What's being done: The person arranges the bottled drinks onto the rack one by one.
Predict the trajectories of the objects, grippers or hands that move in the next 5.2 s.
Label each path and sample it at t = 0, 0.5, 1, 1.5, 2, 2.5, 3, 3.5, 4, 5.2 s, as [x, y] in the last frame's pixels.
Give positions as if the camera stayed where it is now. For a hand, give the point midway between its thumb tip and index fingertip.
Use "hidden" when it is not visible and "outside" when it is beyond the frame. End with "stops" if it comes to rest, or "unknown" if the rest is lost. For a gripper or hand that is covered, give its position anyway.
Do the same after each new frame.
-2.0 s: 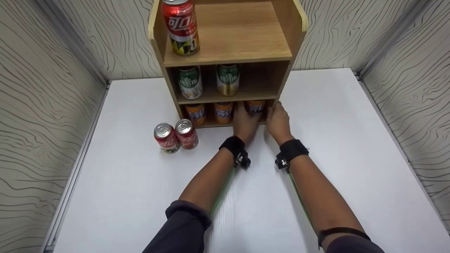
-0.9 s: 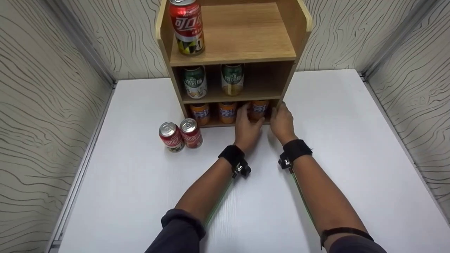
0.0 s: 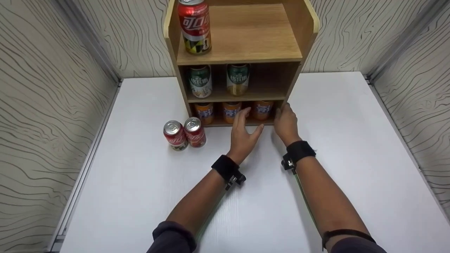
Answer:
left hand: [262, 122] [254, 127] [238, 131] [224, 132] [201, 134] [182, 131] [176, 129] [180, 131] stops

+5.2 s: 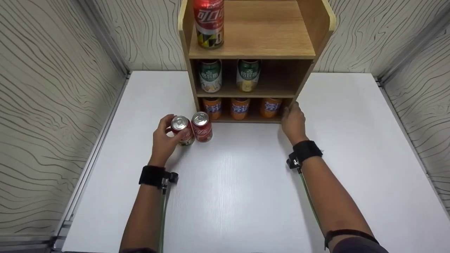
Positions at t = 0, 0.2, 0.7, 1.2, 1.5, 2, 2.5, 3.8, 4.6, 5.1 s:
red Coca-Cola can with yellow pattern: [183, 131] [182, 131] [183, 131] [183, 132] [182, 132] [182, 132] [182, 132] [173, 122] [174, 108] [177, 102]
left hand: [187, 128] [187, 129] [189, 130] [189, 130] [190, 131] [190, 132] [189, 132] [179, 119] [179, 104] [183, 97]

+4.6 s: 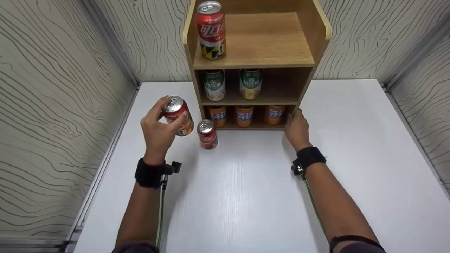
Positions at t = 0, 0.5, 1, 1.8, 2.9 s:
red Coca-Cola can with yellow pattern: [178, 116] [181, 110] [188, 100] [196, 68] [218, 32]
left hand: [185, 112] [188, 105] [195, 93] [203, 57] [229, 16]

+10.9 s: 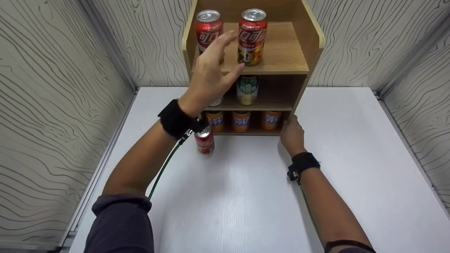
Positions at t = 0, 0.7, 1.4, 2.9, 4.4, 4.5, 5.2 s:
left hand: [245, 56] [216, 80] [190, 97] [212, 139] stops

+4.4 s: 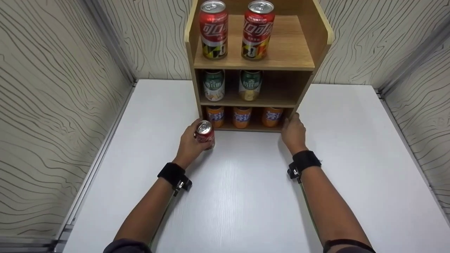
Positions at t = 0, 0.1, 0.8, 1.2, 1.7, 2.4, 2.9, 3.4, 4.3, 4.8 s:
red Coca-Cola can: [205, 134] [205, 134] [203, 134] [204, 133] [204, 129] [204, 121] [206, 113] [210, 105] [219, 89] [229, 75]
left hand: [213, 137] [213, 137] [212, 136] [211, 136] [211, 132] [210, 123] [212, 115] [216, 106] [225, 87] [235, 72]

